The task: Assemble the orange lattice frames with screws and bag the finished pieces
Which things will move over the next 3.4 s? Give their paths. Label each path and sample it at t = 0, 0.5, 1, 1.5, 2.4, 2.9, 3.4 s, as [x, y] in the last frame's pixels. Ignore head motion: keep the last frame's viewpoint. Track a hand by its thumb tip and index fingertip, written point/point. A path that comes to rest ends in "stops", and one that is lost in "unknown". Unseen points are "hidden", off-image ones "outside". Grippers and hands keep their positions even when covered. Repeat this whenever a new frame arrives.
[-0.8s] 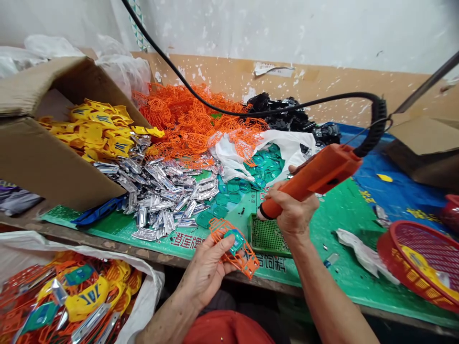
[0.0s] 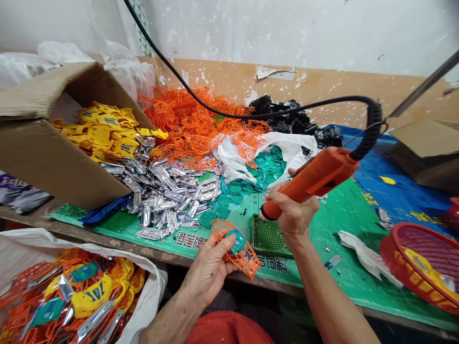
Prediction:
orange electric screwdriver: [313, 182] [352, 192] [333, 205] [326, 209] [330, 205] [328, 208] [346, 216]
orange lattice frame with teal insert: [237, 247] [239, 245] [233, 243] [232, 242] [229, 238] [231, 242] [232, 249]
right hand: [273, 190]/[282, 183] [300, 202]/[316, 180] [277, 215]/[299, 183] [269, 218]/[289, 184] [280, 216]/[297, 185] [275, 217]/[295, 185] [279, 226]/[300, 189]

